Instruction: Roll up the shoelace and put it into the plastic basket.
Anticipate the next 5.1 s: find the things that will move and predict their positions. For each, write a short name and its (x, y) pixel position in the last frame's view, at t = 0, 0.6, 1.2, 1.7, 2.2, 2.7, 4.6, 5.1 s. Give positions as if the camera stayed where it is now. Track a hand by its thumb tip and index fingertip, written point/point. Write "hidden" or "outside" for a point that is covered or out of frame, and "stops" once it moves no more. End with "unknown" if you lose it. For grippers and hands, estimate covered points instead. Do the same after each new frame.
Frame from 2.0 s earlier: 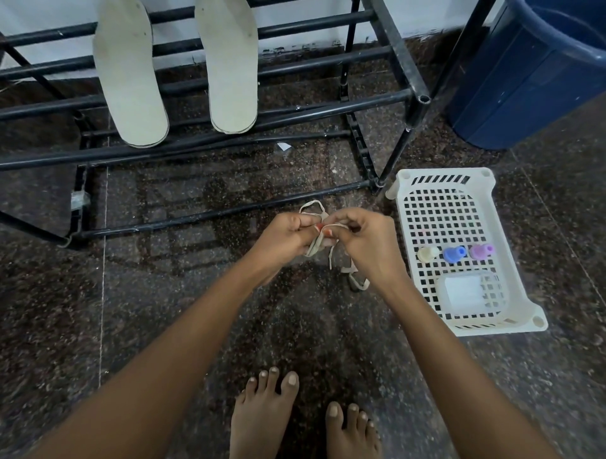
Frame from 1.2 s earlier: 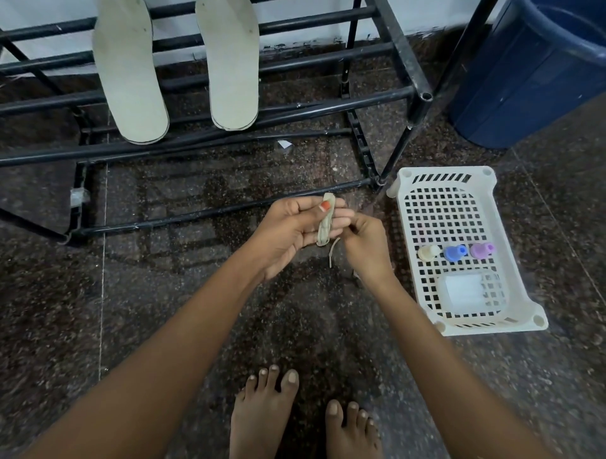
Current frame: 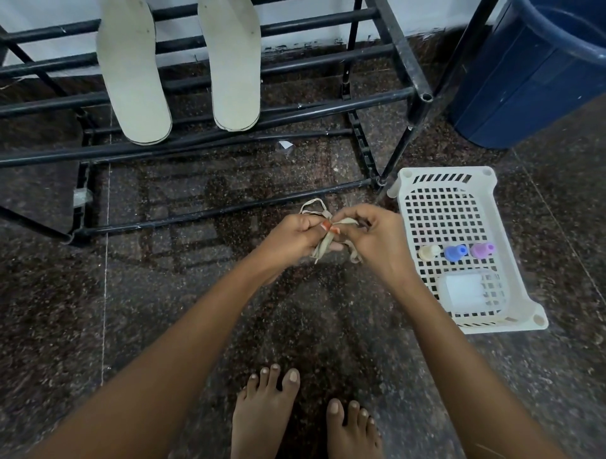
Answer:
beige flat shoelace: (327, 239) (332, 228) (317, 216) (314, 246) (326, 243) (322, 226) (323, 244) (323, 243)
left hand: (327, 227)/(340, 236) (334, 216)/(352, 217) (317, 208)/(328, 199) (314, 235)/(319, 250) (332, 230)/(346, 236) (321, 209)/(340, 209) (320, 223)/(336, 232) (319, 222)/(329, 231)
right hand: (335, 224)/(330, 220) (344, 225)/(334, 204) (312, 246)/(304, 253) (321, 239)/(315, 233) (340, 219)/(335, 212) (323, 246)/(312, 254) (335, 225)/(324, 224) (327, 236)/(326, 225)

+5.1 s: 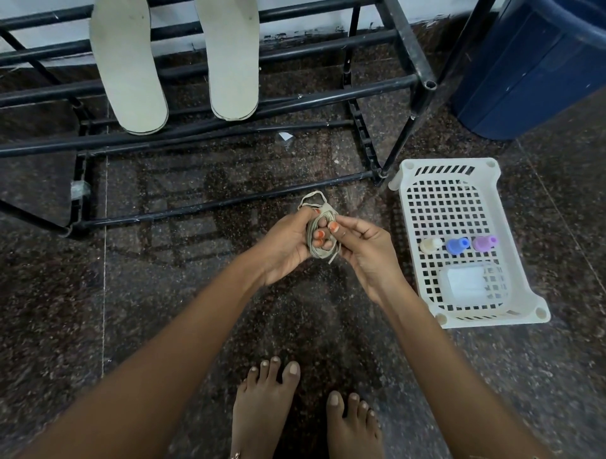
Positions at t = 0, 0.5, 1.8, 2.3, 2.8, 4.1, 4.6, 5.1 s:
beige flat shoelace: (323, 236) (325, 235) (332, 231) (328, 228) (329, 230) (344, 235) (390, 220) (438, 203)
left hand: (319, 214)/(329, 223) (328, 206)/(329, 216) (329, 214)/(334, 205) (327, 212)/(333, 204) (331, 218)/(336, 211) (347, 221)/(349, 215) (389, 206)/(393, 200) (426, 203)/(426, 195)
right hand: (328, 228)/(326, 217) (330, 223)/(330, 211) (344, 218)/(329, 220) (333, 229)/(326, 219) (335, 231)/(333, 215) (357, 216)/(360, 208) (397, 211)/(398, 200) (440, 196)/(445, 193)

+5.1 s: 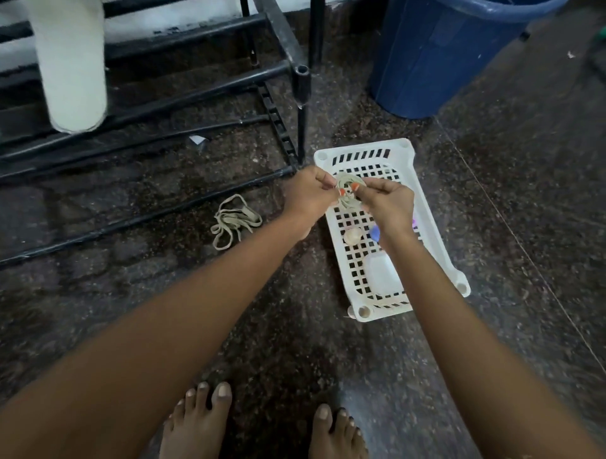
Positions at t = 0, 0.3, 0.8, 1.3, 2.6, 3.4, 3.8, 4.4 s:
beige flat shoelace: (349, 192) (350, 193) (347, 193) (346, 191) (334, 191) stops
beige flat shoelace: (233, 221) (233, 221) (233, 221) (233, 221) (227, 222) (225, 210) (237, 208) (246, 218)
left hand: (340, 194)/(334, 186) (333, 189)/(340, 189) (326, 185)/(331, 183) (324, 187)/(331, 187) (198, 221)/(207, 217) (229, 176)/(235, 174) (230, 205)/(233, 205) (231, 203)/(237, 212)
right hand: (351, 184)/(356, 181) (352, 187)/(356, 190) (353, 191)/(356, 199) (347, 191)/(355, 192) (240, 202)/(246, 205) (248, 157)/(240, 151) (281, 152)/(277, 146) (285, 196)/(279, 195)

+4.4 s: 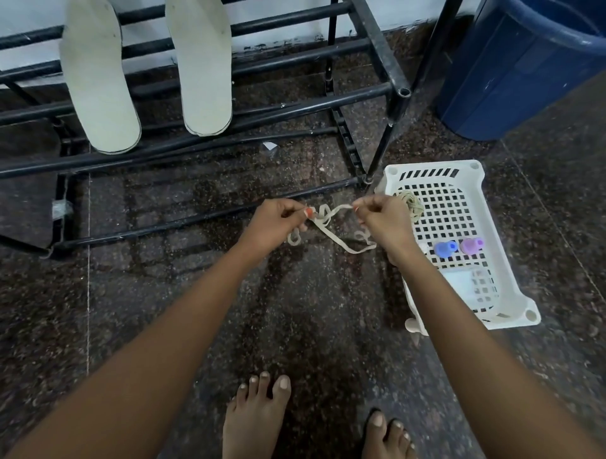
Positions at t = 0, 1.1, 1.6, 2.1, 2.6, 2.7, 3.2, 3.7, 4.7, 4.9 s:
beige flat shoelace: (327, 223) (331, 237) (336, 235) (333, 240) (338, 239) (336, 242) (339, 242) (339, 247) (318, 243) (325, 239)
left hand: (309, 208)/(315, 217) (298, 197)/(302, 215) (317, 198)/(324, 211) (318, 208)/(329, 214) (308, 206)/(322, 210) (314, 209)/(326, 214) (314, 214)/(327, 219) (319, 214)/(331, 214) (313, 200)/(319, 197) (315, 210)/(326, 206)
right hand: (358, 206)/(351, 204) (361, 193)/(359, 183) (334, 190)/(331, 177) (323, 197)/(315, 188) (346, 189)/(341, 184) (326, 195)/(318, 185) (332, 195)/(327, 192) (325, 196)/(311, 191) (311, 222)/(303, 214) (324, 199)/(316, 193)

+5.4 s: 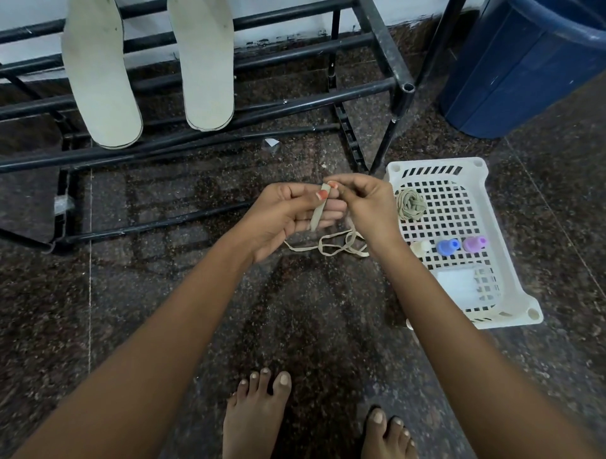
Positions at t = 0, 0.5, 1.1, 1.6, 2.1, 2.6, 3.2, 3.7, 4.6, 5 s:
beige flat shoelace: (329, 233) (308, 206) (317, 216) (320, 207) (308, 201) (319, 221) (318, 204) (311, 198) (320, 226) (324, 208)
left hand: (325, 196)/(339, 195) (308, 181)/(318, 170) (319, 200)/(333, 199) (321, 187)/(338, 186) (309, 186)/(318, 176) (321, 203)/(335, 206) (320, 182)/(335, 181) (312, 184)/(321, 176) (328, 204)/(341, 211) (327, 186)/(341, 190)
right hand: (332, 187)/(324, 178) (306, 220)/(300, 215) (333, 190)/(321, 186) (331, 206)/(316, 194) (310, 224)/(301, 218) (333, 191)/(323, 185) (323, 211)/(314, 213) (311, 225)/(305, 224) (336, 200)/(334, 192) (332, 209)/(322, 201)

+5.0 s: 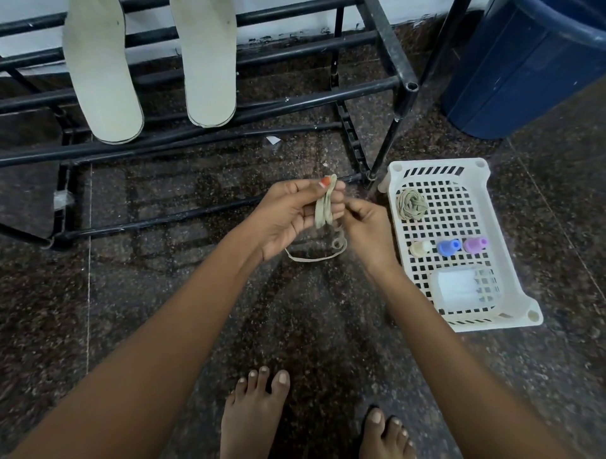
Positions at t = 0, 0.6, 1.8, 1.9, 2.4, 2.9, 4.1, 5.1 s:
beige flat shoelace: (325, 206) (313, 203) (314, 194) (314, 195) (317, 212) (331, 213) (327, 207) (333, 211)
left hand: (328, 185)/(343, 188) (317, 200)/(327, 197) (318, 182)/(328, 178) (317, 187)/(324, 180) (321, 188)/(331, 213) (339, 201)/(351, 214) (322, 179)/(341, 196) (331, 198)/(332, 189)
right hand: (333, 208)/(323, 200) (318, 224)/(309, 214) (311, 226)/(306, 231) (311, 226)/(304, 224) (326, 211)/(318, 205) (351, 187)/(347, 178) (335, 201)/(334, 191) (343, 207)/(334, 201)

